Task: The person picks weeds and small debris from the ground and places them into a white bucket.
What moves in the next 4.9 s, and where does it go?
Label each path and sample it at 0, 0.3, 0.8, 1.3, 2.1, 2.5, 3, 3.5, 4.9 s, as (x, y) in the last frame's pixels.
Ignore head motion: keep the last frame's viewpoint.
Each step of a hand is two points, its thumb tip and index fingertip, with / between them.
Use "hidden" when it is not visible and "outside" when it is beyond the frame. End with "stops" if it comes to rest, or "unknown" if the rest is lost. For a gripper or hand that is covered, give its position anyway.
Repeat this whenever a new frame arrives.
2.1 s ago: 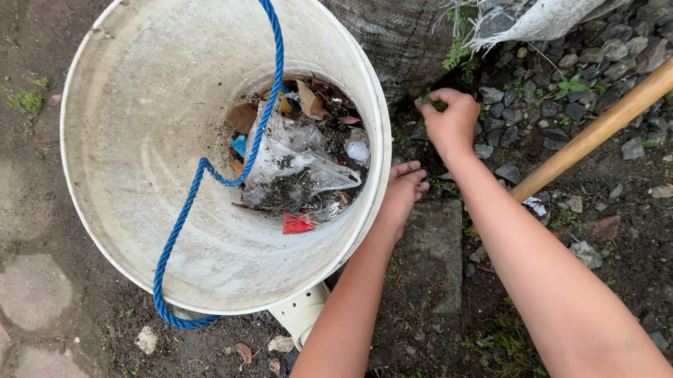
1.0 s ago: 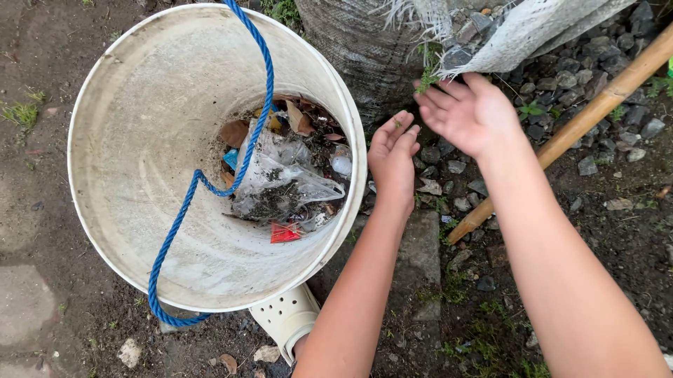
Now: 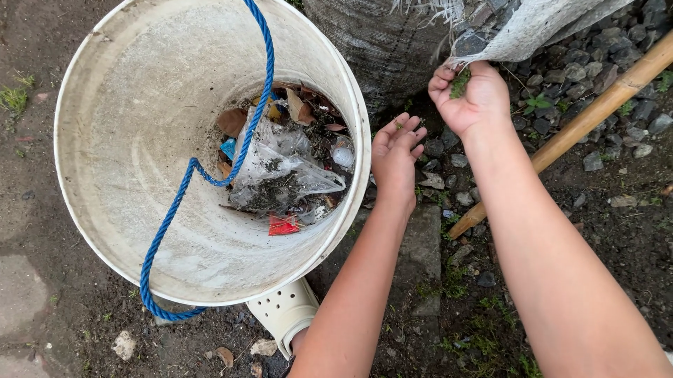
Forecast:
feathery green weed sprig: (459, 84) (458, 122) (487, 272) hidden hidden hidden hidden hidden hidden
left hand: (409, 131)/(407, 117) (417, 133)/(415, 118) (455, 201)/(452, 194) (430, 296)/(428, 291) outside outside outside outside (301, 350)/(308, 324)
right hand: (469, 48)/(459, 55) (462, 93)/(461, 111) (496, 262)/(503, 270) (527, 344)/(530, 324) outside outside outside outside (390, 324)/(388, 313)

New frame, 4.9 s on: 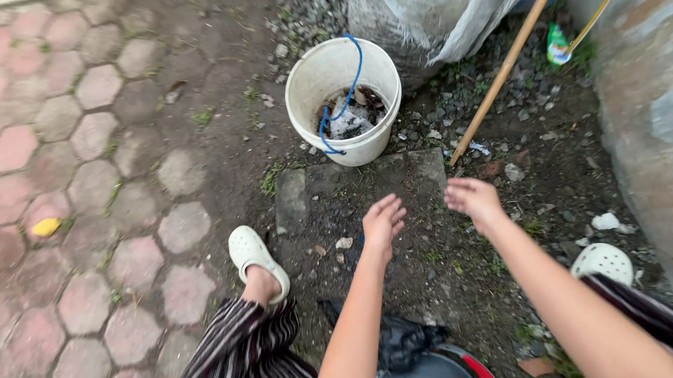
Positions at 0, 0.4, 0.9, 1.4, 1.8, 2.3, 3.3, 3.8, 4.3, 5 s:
left hand: (396, 203)/(396, 195) (386, 204)/(385, 200) (382, 207)/(383, 203) (395, 208)/(396, 203) (418, 208)/(417, 205) (415, 211)/(415, 207) (415, 247)/(415, 242) (410, 247)/(411, 242) (399, 248)/(399, 244) (351, 220)/(351, 216)
right hand: (450, 186)/(447, 184) (419, 210)/(426, 191) (405, 194)/(405, 185) (430, 194)/(432, 196) (487, 200)/(514, 185) (455, 199)/(451, 201) (448, 250)/(444, 252) (431, 269)/(427, 266) (463, 235)/(464, 231) (364, 207)/(372, 183)

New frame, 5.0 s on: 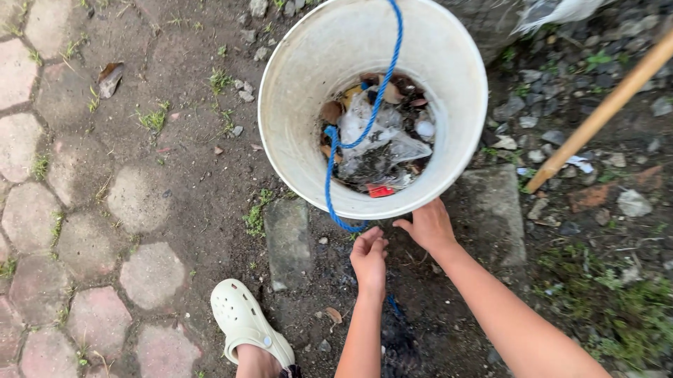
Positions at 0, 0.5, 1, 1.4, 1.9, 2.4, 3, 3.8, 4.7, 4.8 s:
bunch of thin grass blades: hidden hidden hidden hidden hidden hidden (473, 151) hidden (506, 208) (544, 220)
left hand: (378, 239)/(378, 230) (375, 229)/(372, 222) (381, 227)/(382, 219) (406, 209)/(391, 195) (399, 199)/(394, 191) (398, 200)/(390, 191) (394, 197)/(387, 186) (395, 182)/(384, 174) (485, 215)/(479, 207) (529, 227)/(526, 216)
right hand: (397, 225)/(408, 192) (410, 206)/(407, 197) (420, 202)/(415, 193) (427, 186)/(440, 172) (451, 191)/(446, 191) (461, 139)/(457, 136) (458, 155)/(454, 159) (412, 189)/(411, 177) (490, 220)/(494, 218) (531, 227)/(534, 226)

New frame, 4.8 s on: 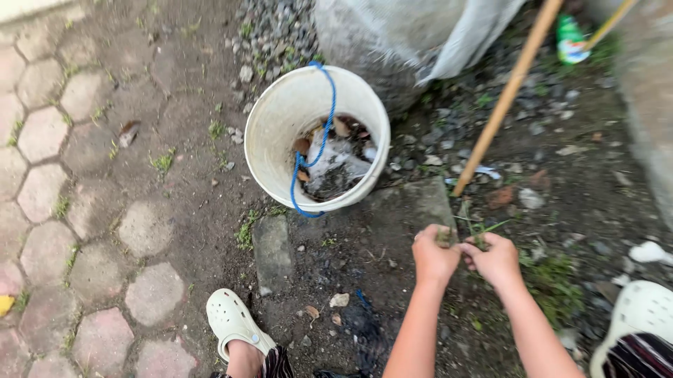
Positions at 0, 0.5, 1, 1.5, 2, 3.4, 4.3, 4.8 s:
left hand: (453, 242)/(449, 233) (483, 237)/(468, 220) (388, 225)/(384, 218) (378, 219)/(379, 215) (374, 216)/(375, 213) (437, 267)/(438, 255) outside/(277, 371) outside/(231, 373)
right hand: (463, 245)/(467, 245) (488, 238)/(493, 209) (440, 225)/(442, 214) (394, 198)/(404, 174) (397, 180)/(397, 178) (456, 300)/(470, 269) outside/(314, 362) outside/(244, 375)

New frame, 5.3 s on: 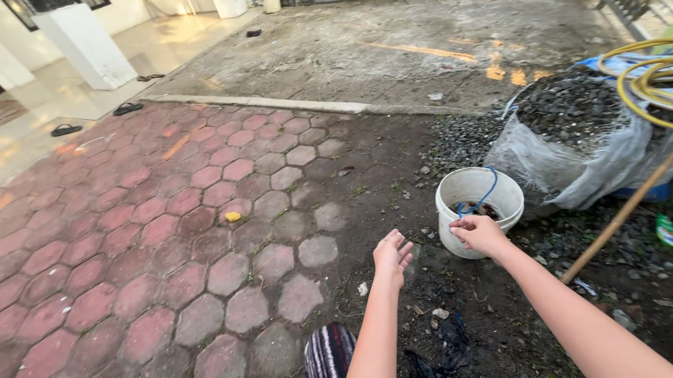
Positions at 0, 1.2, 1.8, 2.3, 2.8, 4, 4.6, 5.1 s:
bushy green weed clump: (369, 235) (369, 235) (404, 258) (409, 219) (378, 190) stops
left hand: (397, 234)/(396, 229) (387, 233)/(387, 234) (384, 238)/(382, 239) (384, 239)/(383, 240) (383, 240)/(381, 241) (393, 264)/(394, 264) (407, 230)/(401, 221) (401, 235)/(400, 231)
right hand: (452, 230)/(449, 228) (414, 244)/(415, 227) (411, 240)/(405, 240) (413, 216)/(410, 215) (405, 251)/(403, 240) (430, 226)/(428, 224) (424, 237)/(420, 234) (413, 227)/(410, 220)

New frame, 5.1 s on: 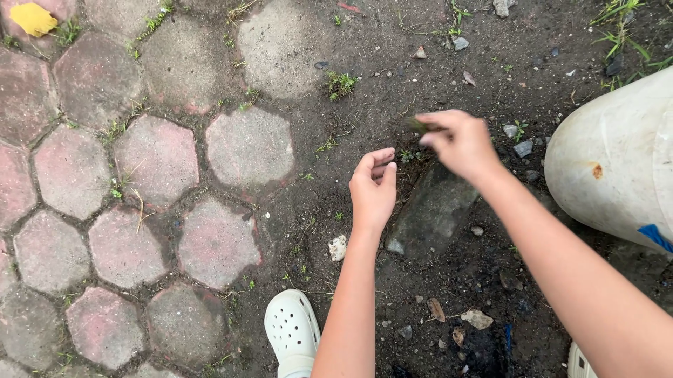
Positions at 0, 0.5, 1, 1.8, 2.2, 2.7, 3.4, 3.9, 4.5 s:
scraggly weed with soil on its roots: (417, 125) (388, 109) stops
small leafy green weed: (483, 160) (483, 160) (483, 160) (483, 160) (483, 160) (483, 160) (489, 160) (501, 161) hidden
left hand: (392, 164)/(391, 151) (388, 163)/(387, 150) (389, 165)/(388, 152) (388, 165)/(387, 152) (397, 164)/(396, 151) (417, 166)/(417, 153) (421, 172)/(422, 161) (430, 176)/(431, 165) (428, 176)/(430, 164)
right hand: (421, 140)/(417, 121) (417, 155)/(419, 154) (411, 159)/(410, 157) (419, 139)/(417, 138) (407, 94)/(396, 60) (476, 165)/(479, 143) (476, 172)/(483, 154) (512, 161)/(506, 162) (466, 127)/(473, 99)

